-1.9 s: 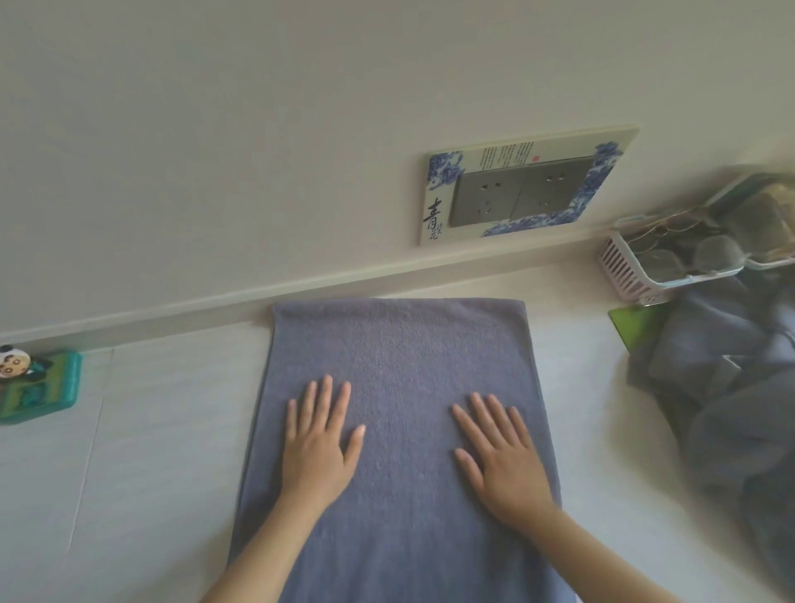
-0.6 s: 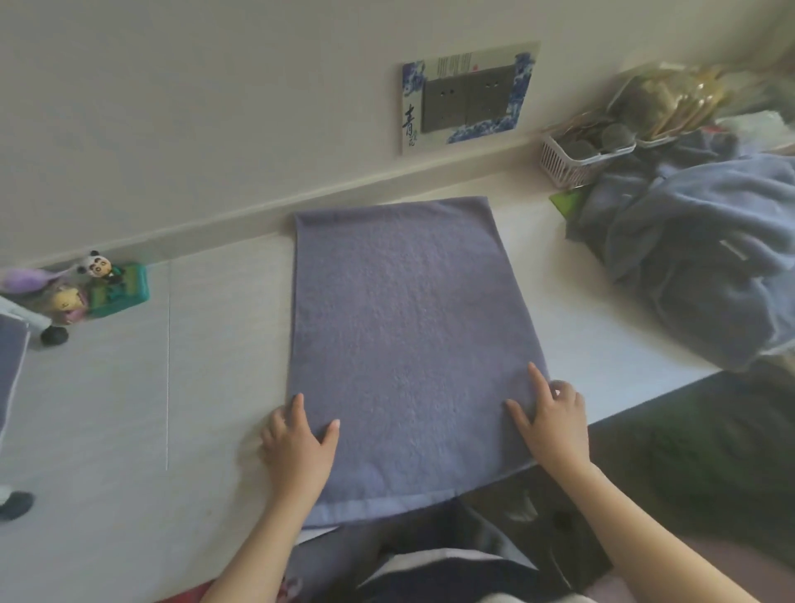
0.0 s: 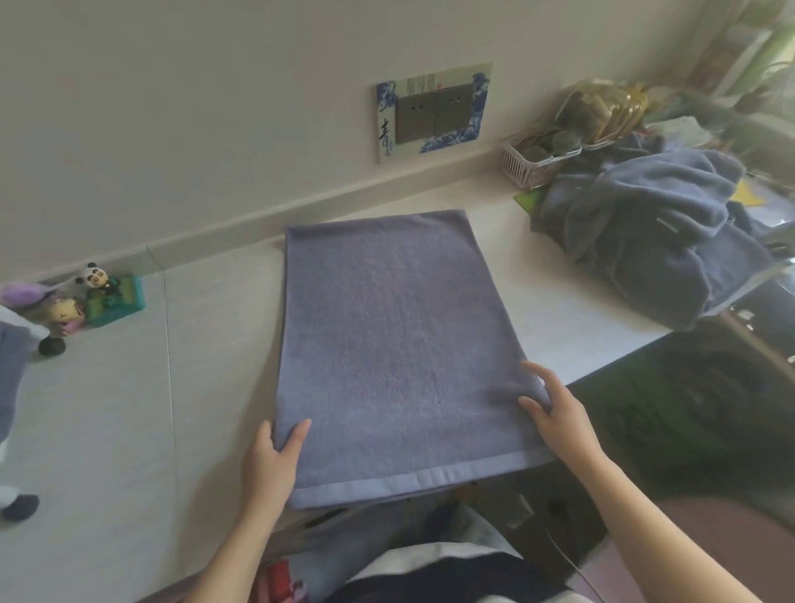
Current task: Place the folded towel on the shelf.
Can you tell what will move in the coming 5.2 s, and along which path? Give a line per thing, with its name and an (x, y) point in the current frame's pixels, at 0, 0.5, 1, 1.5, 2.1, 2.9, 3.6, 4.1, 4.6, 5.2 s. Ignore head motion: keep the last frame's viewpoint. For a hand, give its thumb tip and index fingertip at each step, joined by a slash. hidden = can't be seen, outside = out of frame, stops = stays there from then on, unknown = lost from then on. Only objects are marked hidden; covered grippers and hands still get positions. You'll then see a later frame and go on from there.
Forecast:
purple-gray towel: (397, 361) (394, 313) (391, 320) (390, 324) (392, 317) (391, 317) (390, 310) (393, 307) (396, 342) (384, 354)
left hand: (303, 420)/(287, 440) (272, 333)/(278, 332) (289, 314)/(295, 310) (302, 318)/(291, 319) (294, 320)/(282, 328) (283, 360)/(277, 355) (345, 357)/(329, 348) (368, 399)/(362, 386) (373, 428)/(365, 426) (331, 325)/(326, 335)
right hand: (521, 397)/(523, 365) (502, 298)/(496, 301) (472, 285)/(469, 285) (466, 282)/(484, 285) (474, 295)/(492, 291) (502, 302)/(507, 313) (462, 326)/(466, 303) (450, 379)/(442, 365) (455, 395)/(453, 394) (411, 301)/(417, 302)

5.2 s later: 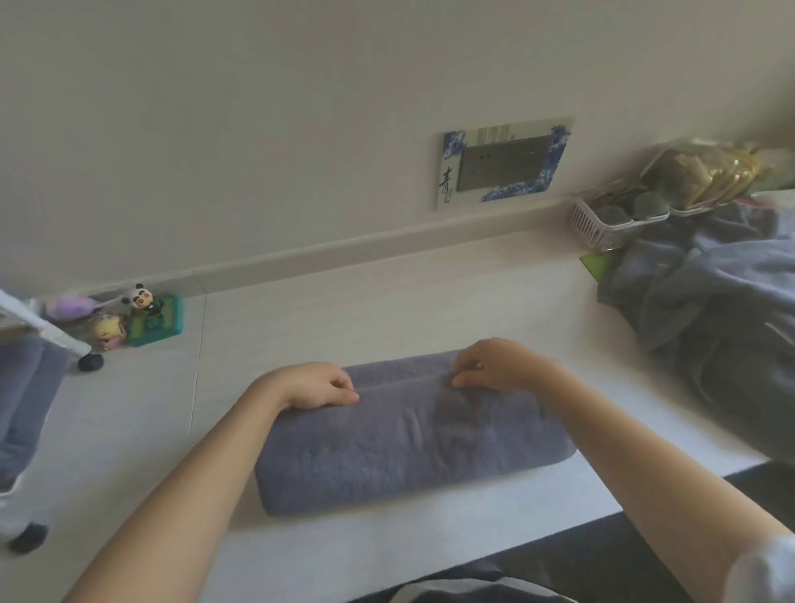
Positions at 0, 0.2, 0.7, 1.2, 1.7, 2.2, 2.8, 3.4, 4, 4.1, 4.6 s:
purple-gray towel: (412, 433) (412, 414) (411, 410) (411, 410) (416, 407) (436, 392) (476, 380) (481, 392) (476, 393) (468, 398) (325, 411)
left hand: (359, 393)/(352, 403) (361, 351)/(349, 368) (394, 375)/(384, 357) (345, 393)/(323, 372) (324, 401)/(307, 416) (398, 346)/(373, 345) (532, 349)/(512, 343) (478, 382)/(457, 353) (459, 380)/(426, 355) (446, 390)/(404, 383) (291, 402)/(288, 411)
right hand: (450, 378)/(456, 377) (433, 343)/(441, 343) (428, 362)/(426, 348) (474, 360)/(478, 332) (404, 396)/(410, 369) (435, 381)/(421, 376) (558, 361)/(526, 375) (531, 375)/(529, 368) (523, 372)/(528, 367) (513, 372)/(521, 372) (342, 376)/(354, 387)

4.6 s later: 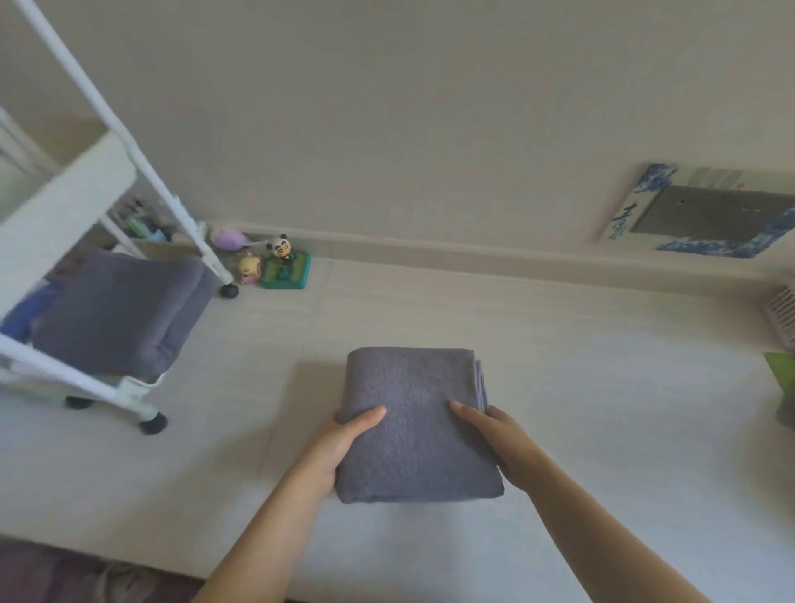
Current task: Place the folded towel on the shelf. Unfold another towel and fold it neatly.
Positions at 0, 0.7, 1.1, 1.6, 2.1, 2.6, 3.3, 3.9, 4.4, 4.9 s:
purple-gray towel: (416, 426) (167, 285) (143, 285) (129, 282) (134, 291) (142, 281) stops
left hand: (393, 412)/(381, 411) (96, 290)/(118, 310) (92, 295)/(89, 315) (91, 296)/(40, 307) (97, 306)/(56, 333) (152, 331)/(116, 314) (560, 334)/(565, 334) outside outside (703, 349)/(718, 381)
right hand: (450, 406)/(451, 413) (193, 234)/(196, 240) (185, 247)/(186, 237) (153, 245)/(168, 227) (170, 249)/(184, 237) (208, 261)/(226, 250) (603, 343)/(599, 326) outside outside outside

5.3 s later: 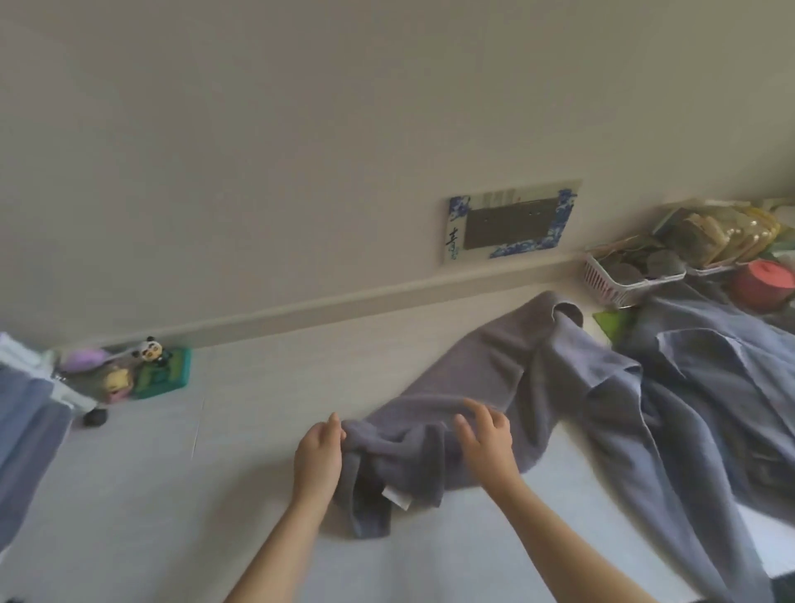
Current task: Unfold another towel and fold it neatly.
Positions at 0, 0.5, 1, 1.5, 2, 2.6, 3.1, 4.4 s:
purple-gray towel with white tag: (547, 385) (524, 386) (526, 382) (505, 400) (483, 418) (430, 456) (255, 496) (337, 490)
left hand: (331, 415)/(341, 439) (358, 473)/(353, 479) (384, 452)/(370, 450) (301, 426)/(308, 434) (264, 416)/(289, 430) (216, 450)/(211, 463) outside/(32, 455) (172, 474)/(175, 466)
right hand: (456, 418)/(458, 402) (391, 438)/(385, 443) (386, 402)/(367, 412) (365, 431)/(370, 431) (324, 447)/(329, 453) (313, 367)/(317, 381) (226, 433)/(259, 431) (235, 461)/(246, 445)

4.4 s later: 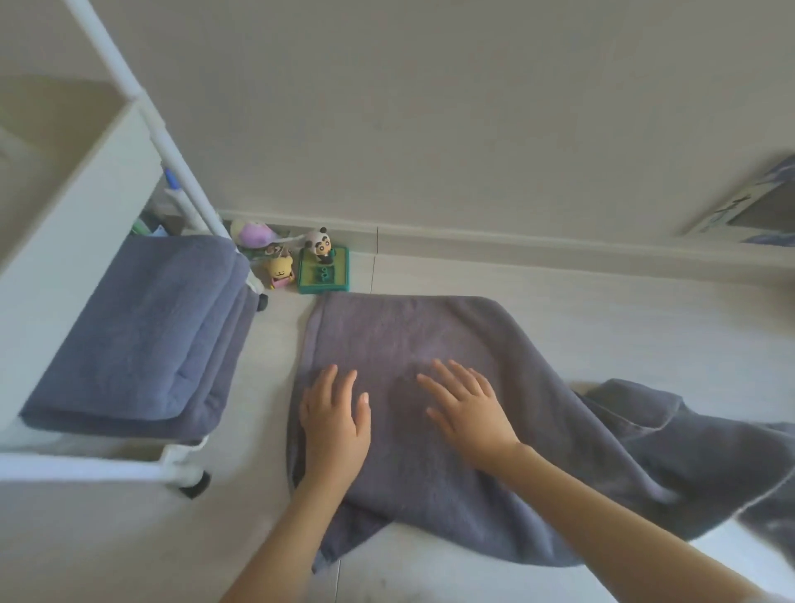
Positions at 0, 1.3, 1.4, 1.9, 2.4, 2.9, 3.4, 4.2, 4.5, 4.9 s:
purple-gray towel with white tag: (497, 429) (497, 429) (497, 429) (497, 429) (497, 429) (513, 453) (539, 447) (551, 440) (567, 444) (564, 438)
left hand: (361, 393)/(351, 380) (372, 530)/(353, 481) (353, 531)/(337, 480) (390, 491)/(364, 448) (474, 467)/(447, 416) (497, 410)/(462, 375) (532, 424)/(503, 385) (588, 478)/(570, 424) (613, 478)/(596, 424) (647, 493)/(634, 443)
right hand: (429, 400)/(426, 381) (449, 539)/(458, 469) (449, 546)/(451, 474) (496, 505)/(498, 461) (576, 492)/(569, 462) (618, 390)/(617, 392) (610, 422)/(607, 391) (698, 403)/(680, 383) (719, 406)/(695, 388) (769, 446)/(742, 415)

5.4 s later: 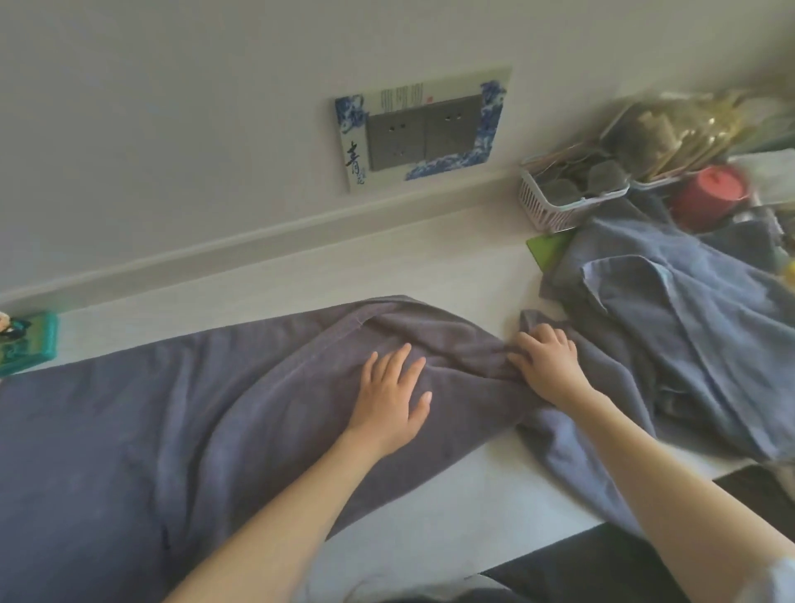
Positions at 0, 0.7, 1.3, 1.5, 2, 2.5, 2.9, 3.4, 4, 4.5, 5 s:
purple-gray towel with white tag: (348, 416) (460, 391) (575, 364) (585, 358) (610, 327) (695, 281) (655, 305) (341, 403) (219, 464) (248, 454) (360, 425)
left hand: (426, 393)/(418, 365) (472, 276)/(471, 289) (678, 264)/(674, 265) (650, 250)/(659, 257) (717, 83)/(723, 101) outside outside/(711, 5) (279, 84)/(307, 104) (57, 348)/(83, 346) (158, 428)/(130, 380) (278, 444)/(244, 383)
right hand: (511, 352)/(515, 344) (580, 326)/(598, 333) (665, 258)/(676, 238) (720, 268)/(748, 289) (704, 287)/(690, 285) outside outside (468, 282)/(468, 331) (41, 525)/(87, 526) (221, 505)/(235, 510) (396, 477)/(400, 470)

